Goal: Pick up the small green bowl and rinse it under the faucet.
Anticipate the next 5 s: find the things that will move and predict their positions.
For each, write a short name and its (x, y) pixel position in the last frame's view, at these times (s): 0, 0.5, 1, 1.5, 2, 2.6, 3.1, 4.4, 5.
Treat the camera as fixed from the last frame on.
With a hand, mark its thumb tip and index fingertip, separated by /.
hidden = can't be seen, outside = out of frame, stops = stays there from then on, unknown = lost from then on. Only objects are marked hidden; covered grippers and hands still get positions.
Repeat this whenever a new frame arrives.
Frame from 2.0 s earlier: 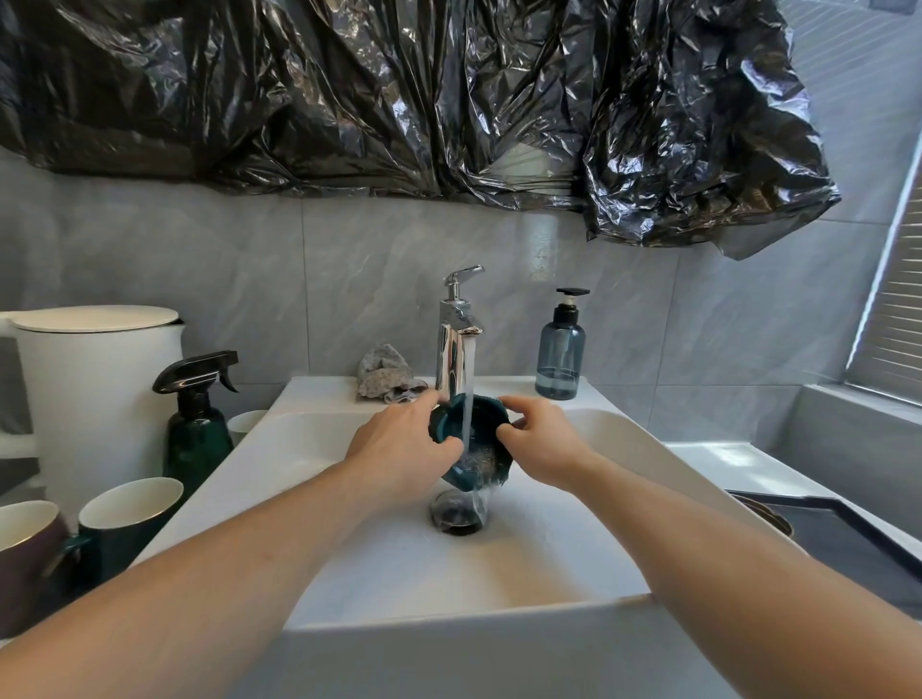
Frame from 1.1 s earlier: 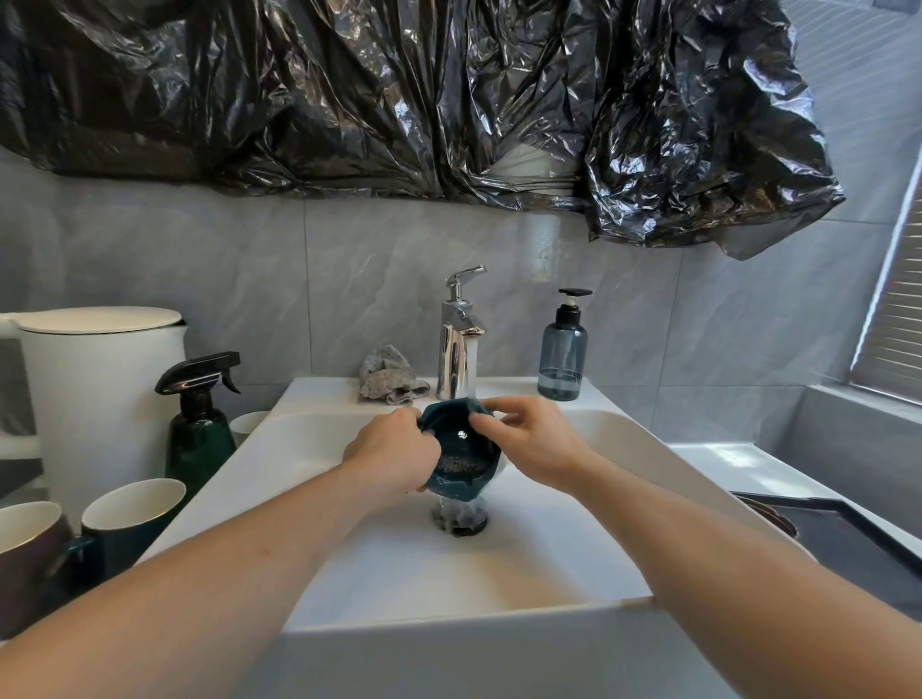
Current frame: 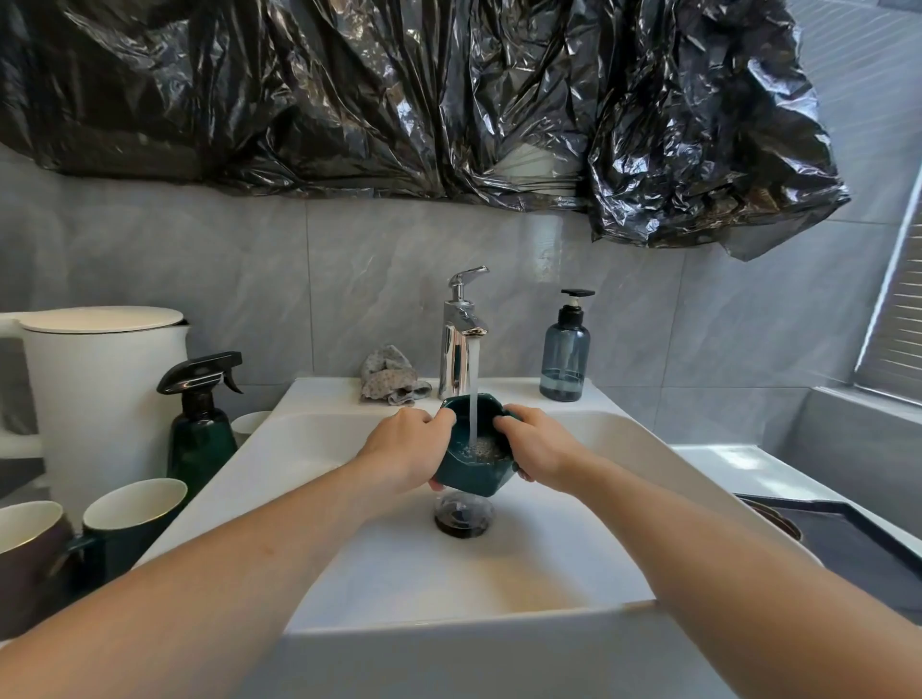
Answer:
left hand: (444, 408)/(445, 446) (443, 413)/(445, 457) (441, 418)/(443, 461) (447, 415)/(441, 454) (436, 426)/(436, 450) (431, 433)/(436, 461) (441, 421)/(449, 445) (424, 416)/(425, 442) (443, 426)/(452, 432)
right hand: (499, 419)/(488, 435) (499, 421)/(503, 453) (496, 420)/(500, 453) (499, 418)/(497, 448) (501, 424)/(500, 452) (499, 417)/(500, 450) (507, 297)/(510, 257) (497, 430)/(489, 442) (507, 419)/(485, 407)

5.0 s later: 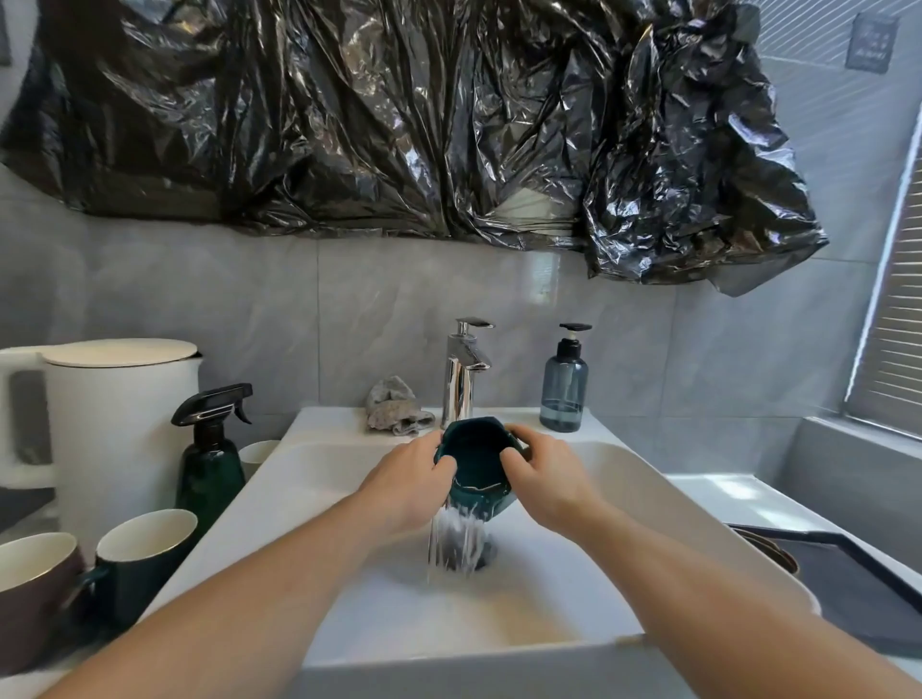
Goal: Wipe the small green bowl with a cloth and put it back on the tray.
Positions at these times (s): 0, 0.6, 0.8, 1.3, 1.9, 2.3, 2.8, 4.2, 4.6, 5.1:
small dark green faceted bowl: (478, 466) (475, 443) (474, 443) (476, 445) (477, 450) (473, 459) (375, 403) (428, 451) (421, 444) (433, 434)
gray cloth: (396, 408) (396, 408) (396, 408) (396, 408) (396, 408) (396, 408) hidden (496, 495) (454, 442) (437, 448)
left hand: (448, 458)/(455, 463) (441, 442)/(457, 397) (442, 447)/(454, 416) (454, 451)/(452, 429) (464, 452)/(455, 431) (478, 434)/(457, 447) (357, 374)/(346, 409) (415, 410)/(400, 431) (424, 408)/(406, 432) (425, 399)/(421, 431)
right hand: (509, 451)/(488, 439) (507, 455)/(496, 417) (503, 460)/(501, 424) (503, 464)/(507, 432) (501, 464)/(509, 436) (476, 459)/(497, 441) (434, 445)/(424, 397) (478, 415)/(477, 423) (446, 450)/(440, 428) (439, 451)/(404, 445)

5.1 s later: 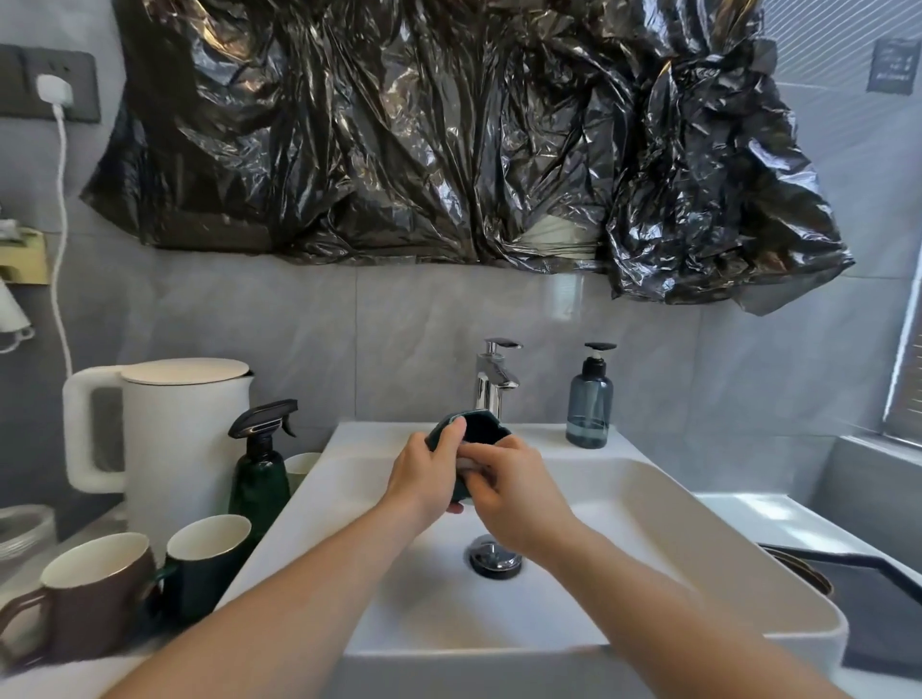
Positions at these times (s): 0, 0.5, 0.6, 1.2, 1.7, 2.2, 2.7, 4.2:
small dark green faceted bowl: (465, 450) (466, 460) (466, 462) (467, 460) (449, 441) (429, 423) (437, 440) (492, 481)
gray cloth: (470, 463) (470, 462) (466, 469) (474, 465) (460, 466) (458, 443) (481, 442) (506, 445)
left hand: (458, 416)/(453, 446) (463, 421)/(450, 443) (460, 419)/(452, 446) (458, 420)/(443, 444) (426, 400)/(424, 435) (424, 437)/(455, 428) (424, 439)/(434, 422) (472, 467)/(483, 424)
right hand: (472, 466)/(439, 459) (482, 462)/(463, 466) (474, 471)/(446, 469) (485, 464)/(480, 478) (473, 458)/(446, 455) (470, 454)/(461, 404) (486, 452)/(471, 403) (519, 467)/(489, 425)

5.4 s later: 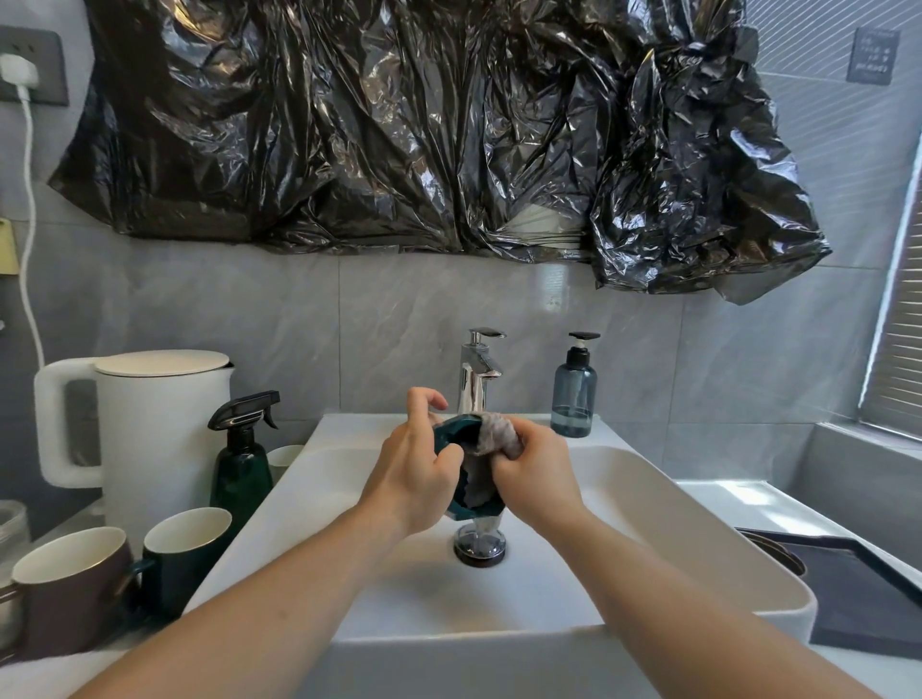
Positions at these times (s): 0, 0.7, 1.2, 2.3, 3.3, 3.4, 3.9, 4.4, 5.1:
small dark green faceted bowl: (467, 466) (468, 473) (436, 443) (442, 453) (445, 452) (448, 457) (427, 438) (459, 444) (453, 429)
gray cloth: (493, 444) (491, 453) (464, 453) (479, 453) (460, 457) (463, 456) (448, 454) (485, 411) (485, 459)
left hand: (447, 450)/(444, 414) (463, 425)/(445, 419) (422, 401)/(416, 388) (423, 416)/(421, 431) (439, 405)/(424, 426) (445, 413)/(433, 430) (407, 394)/(399, 414) (458, 409)/(447, 405) (432, 393)/(432, 399)
right hand: (504, 462)/(474, 437) (498, 472)/(474, 451) (449, 461)/(476, 400) (459, 472)/(454, 430) (469, 470)/(449, 471) (468, 475)/(443, 457) (467, 462)/(457, 477) (486, 420)/(466, 401) (472, 442)/(455, 438)

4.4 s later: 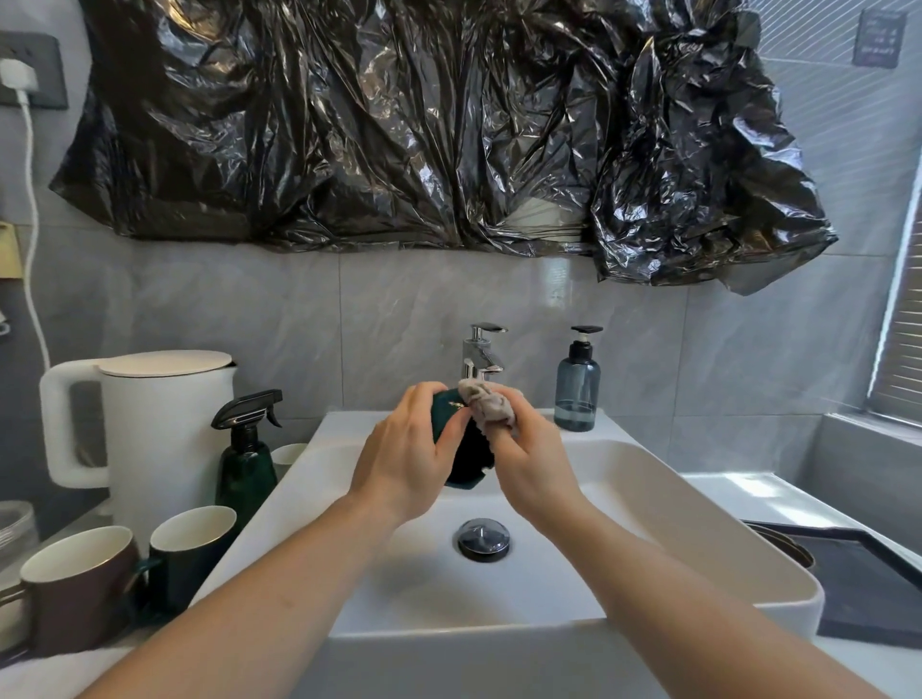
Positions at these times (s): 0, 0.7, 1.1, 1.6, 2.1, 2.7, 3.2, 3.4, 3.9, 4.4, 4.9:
small dark green faceted bowl: (461, 440) (455, 425) (474, 468) (465, 450) (474, 458) (452, 445) (471, 459) (479, 500) (473, 498) (464, 496) (463, 477)
gray cloth: (487, 406) (488, 454) (496, 426) (492, 437) (507, 422) (478, 473) (516, 436) (512, 443) (539, 437) (502, 500) (492, 469)
left hand: (460, 405)/(449, 401) (433, 389)/(434, 395) (461, 421)/(462, 438) (452, 402)/(446, 422) (460, 413)/(459, 435) (435, 393)/(434, 417) (459, 409)/(454, 436) (485, 442)/(469, 465) (476, 438)/(449, 467) (463, 434)/(449, 464) (450, 416)/(447, 449)
right hand: (488, 415)/(468, 397) (474, 438)/(458, 434) (502, 443)/(485, 434) (488, 450)/(475, 444) (500, 446)/(483, 432) (471, 470)/(462, 464) (497, 447)/(490, 457) (491, 475)/(480, 477) (506, 473)/(503, 483) (486, 473)/(477, 436) (482, 453)/(467, 431)

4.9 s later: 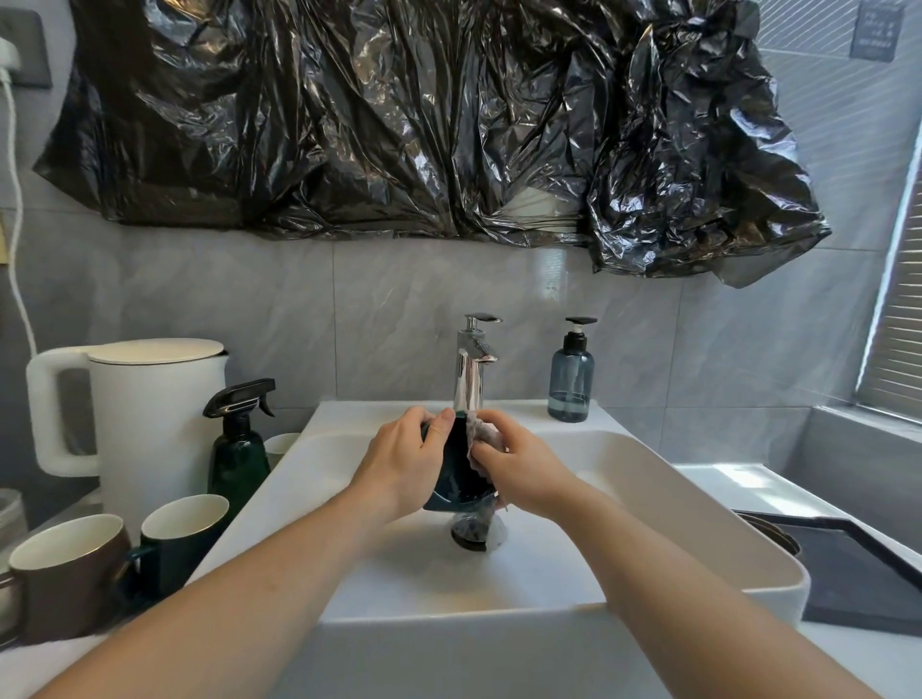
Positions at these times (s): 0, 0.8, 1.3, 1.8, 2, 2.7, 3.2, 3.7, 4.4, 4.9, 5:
small dark green faceted bowl: (457, 466) (452, 452) (472, 461) (449, 447) (451, 448) (473, 470) (464, 453) (469, 463) (473, 468) (463, 470) (463, 471)
gray cloth: (486, 458) (486, 484) (501, 431) (482, 440) (482, 445) (494, 434) (492, 451) (489, 459) (475, 467) (488, 480) (486, 468)
left hand: (444, 405)/(440, 438) (450, 401)/(436, 422) (464, 405)/(456, 433) (442, 393)/(427, 428) (440, 391)/(427, 430) (472, 415)/(459, 446) (457, 403)/(446, 430) (466, 411)/(454, 437) (460, 403)/(450, 450) (454, 405)/(436, 455) (452, 397)/(435, 447)
right hand: (476, 442)/(461, 420) (483, 453)/(471, 454) (499, 435)/(487, 436) (482, 457)/(463, 418) (487, 443)/(473, 436) (488, 434)/(487, 447) (479, 482)/(472, 439) (503, 462)/(482, 445) (458, 447)/(484, 447) (492, 480)/(480, 449) (495, 466)/(480, 449)

